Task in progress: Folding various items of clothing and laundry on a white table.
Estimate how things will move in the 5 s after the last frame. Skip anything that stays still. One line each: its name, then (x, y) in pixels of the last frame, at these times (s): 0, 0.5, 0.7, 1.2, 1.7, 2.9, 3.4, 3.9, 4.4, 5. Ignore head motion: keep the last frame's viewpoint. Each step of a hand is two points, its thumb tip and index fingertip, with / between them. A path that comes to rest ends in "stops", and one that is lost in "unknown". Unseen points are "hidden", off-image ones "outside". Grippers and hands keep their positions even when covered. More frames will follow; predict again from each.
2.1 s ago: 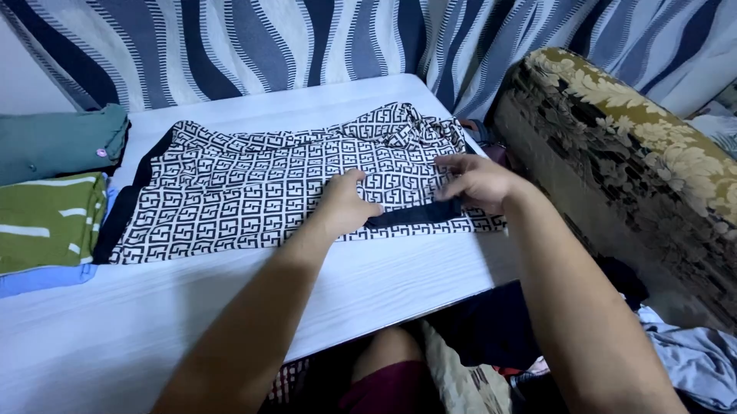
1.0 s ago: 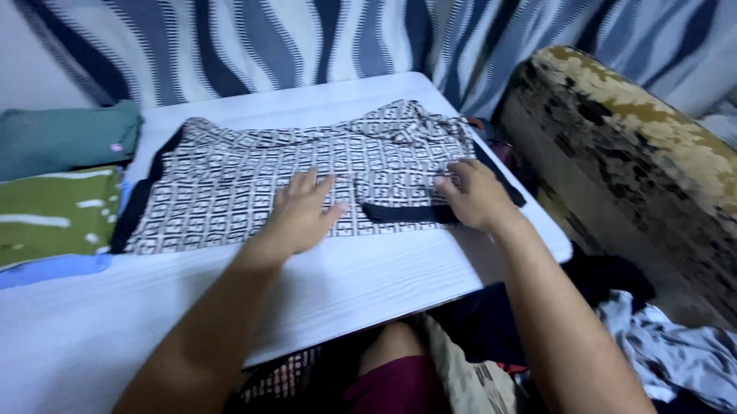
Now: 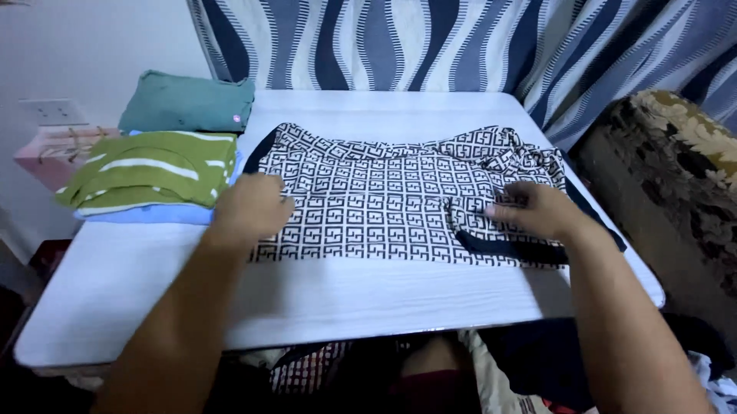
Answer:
black and white patterned shirt: (403, 201) (404, 197) (400, 195) (397, 183) (400, 184) (393, 185) stops
left hand: (291, 201)/(277, 196) (299, 140)/(314, 129) (301, 139)/(321, 125) (288, 134)/(293, 130) (292, 109)/(297, 111) (291, 113)/(305, 121) (307, 132)/(315, 136) (308, 118)/(313, 129) (267, 131)/(261, 119) (292, 129)/(285, 116)
right hand: (484, 218)/(506, 189) (489, 143)/(515, 128) (491, 165)/(504, 135) (513, 106)/(517, 108) (521, 109)/(521, 108) (472, 146)/(504, 109) (473, 143)/(506, 108) (472, 144)/(508, 107) (489, 136)/(528, 88) (480, 137)/(498, 122)

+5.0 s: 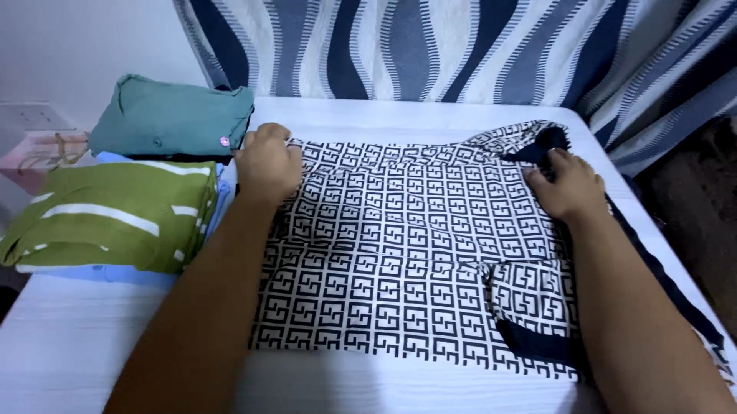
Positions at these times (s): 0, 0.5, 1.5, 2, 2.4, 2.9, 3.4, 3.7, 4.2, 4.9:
black and white patterned shirt: (421, 244) (417, 250) (422, 257) (423, 258) (423, 259) (424, 262) (423, 261) stops
left hand: (294, 158)/(287, 140) (288, 140)/(288, 136) (270, 137)/(269, 115) (289, 151)/(286, 145) (292, 162)/(291, 151) (316, 178)/(308, 161) (284, 142)/(289, 142) (288, 139)/(293, 148) (281, 126)/(282, 111) (276, 133)/(283, 119)
right hand: (529, 170)/(554, 151) (523, 172)/(563, 146) (554, 118)/(554, 105) (545, 144)/(548, 124) (554, 128)/(559, 119) (530, 149)/(541, 136) (530, 150)/(542, 138) (529, 149)/(542, 137) (551, 127)/(560, 118) (572, 119)/(571, 106)

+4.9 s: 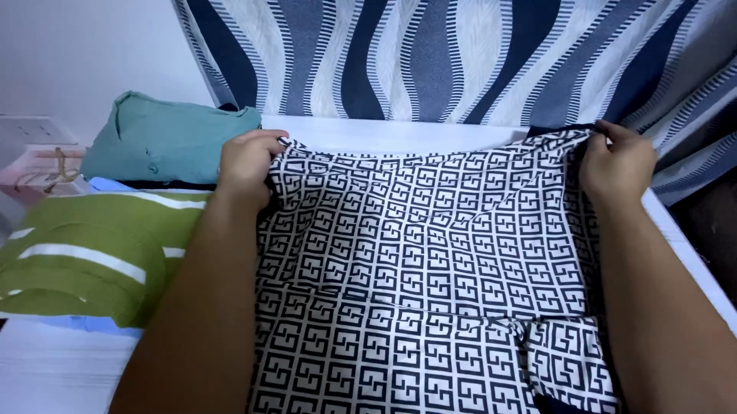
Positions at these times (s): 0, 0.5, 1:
left hand: (282, 147)/(289, 133) (289, 152)/(283, 133) (312, 171)/(302, 162)
right hand: (601, 137)/(599, 123) (549, 164)/(571, 127) (545, 172)/(588, 153)

